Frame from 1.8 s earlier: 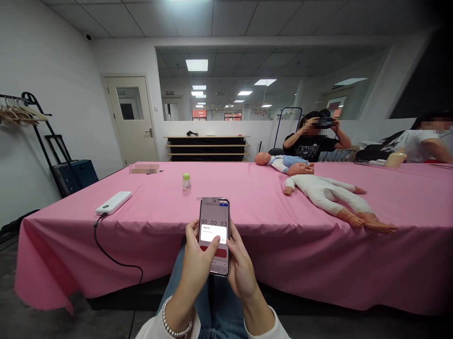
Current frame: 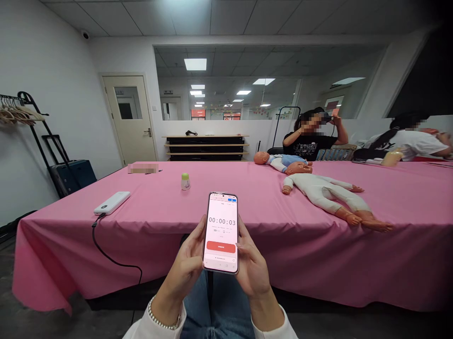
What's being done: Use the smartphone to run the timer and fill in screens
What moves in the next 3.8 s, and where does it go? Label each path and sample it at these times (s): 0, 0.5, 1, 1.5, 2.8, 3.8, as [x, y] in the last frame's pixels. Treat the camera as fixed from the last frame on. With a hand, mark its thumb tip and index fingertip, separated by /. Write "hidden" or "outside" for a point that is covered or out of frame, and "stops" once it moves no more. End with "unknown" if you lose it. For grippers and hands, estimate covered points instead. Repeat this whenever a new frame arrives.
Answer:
right hand: [236, 242]/[234, 211] [236, 239]/[234, 210] [236, 238]/[234, 210] [236, 239]/[236, 211] [230, 235]/[239, 212] [238, 229]/[240, 212]

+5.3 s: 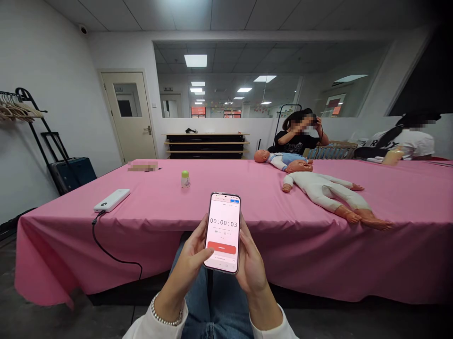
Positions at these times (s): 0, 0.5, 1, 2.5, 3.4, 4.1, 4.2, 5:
left hand: [215, 245]/[210, 212] [220, 231]/[207, 215] [213, 230]/[208, 215] [219, 257]/[211, 214] unknown

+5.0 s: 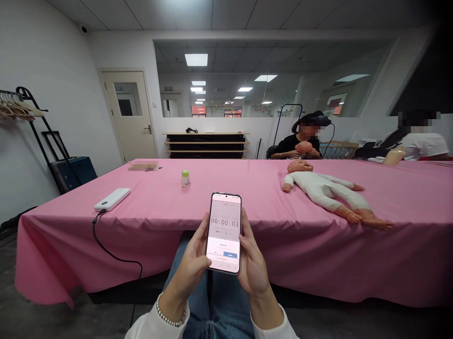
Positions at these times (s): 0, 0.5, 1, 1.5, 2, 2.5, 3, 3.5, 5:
left hand: [215, 261]/[211, 212] [211, 261]/[209, 213] [210, 261]/[208, 213] [215, 252]/[208, 214] [216, 250]/[208, 214] [215, 241]/[207, 215] [204, 227]/[208, 213] [210, 236]/[215, 224] [206, 230]/[205, 215]
right hand: [240, 231]/[241, 209] [238, 241]/[239, 210] [234, 255]/[239, 211] [232, 236]/[241, 211] [237, 236]/[240, 210] [238, 233]/[240, 211] [236, 234]/[236, 212] [237, 233]/[238, 212] [246, 229]/[238, 213]

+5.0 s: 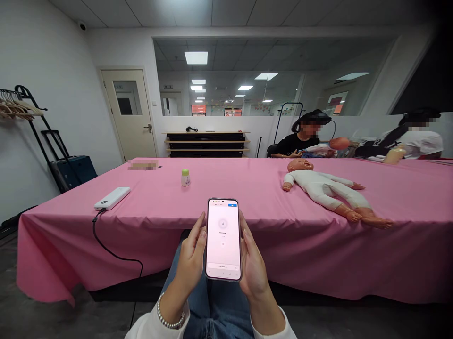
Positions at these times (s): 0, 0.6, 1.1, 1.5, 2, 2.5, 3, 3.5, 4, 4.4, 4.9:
left hand: [205, 229]/[204, 213] [206, 229]/[206, 215] [207, 229]/[207, 216] [207, 228]/[206, 214] [207, 228]/[206, 215] [208, 230]/[206, 215] [218, 248]/[200, 212] [227, 262]/[212, 218] [226, 261]/[212, 219] [229, 261]/[214, 217] [218, 262]/[213, 218]
right hand: [246, 227]/[238, 211] [245, 227]/[238, 211] [245, 227]/[239, 211] [245, 226]/[239, 211] [244, 227]/[239, 211] [244, 227]/[239, 212] [245, 230]/[241, 212] [246, 231]/[243, 212] [237, 233]/[245, 211] [245, 228]/[243, 211] [248, 228]/[243, 212]

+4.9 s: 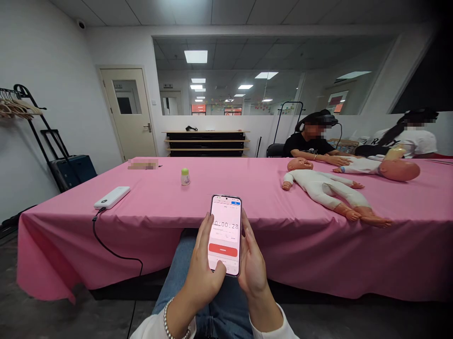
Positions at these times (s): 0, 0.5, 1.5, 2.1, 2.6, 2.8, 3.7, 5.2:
left hand: [217, 261]/[212, 217] [214, 262]/[211, 217] [219, 248]/[225, 230] [214, 242]/[209, 216] [216, 242]/[208, 215] [216, 242]/[207, 214] [217, 244]/[207, 214] [224, 259]/[212, 216]
right hand: [247, 227]/[241, 211] [245, 227]/[243, 211] [246, 228]/[246, 210] [236, 234]/[244, 211] [238, 229]/[243, 210] [241, 229]/[245, 209] [247, 228]/[244, 211] [246, 228]/[243, 212]

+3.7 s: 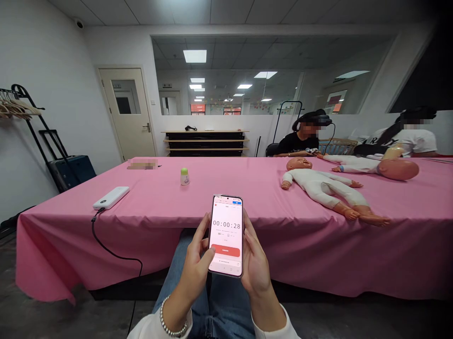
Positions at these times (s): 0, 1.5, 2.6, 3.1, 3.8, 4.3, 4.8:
left hand: [217, 244]/[207, 214] [223, 258]/[212, 215] [217, 260]/[210, 217] [220, 256]/[209, 216] stops
right hand: [246, 227]/[244, 210] [245, 228]/[242, 211] [228, 236]/[243, 209] [235, 234]/[242, 210] [241, 233]/[243, 210] stops

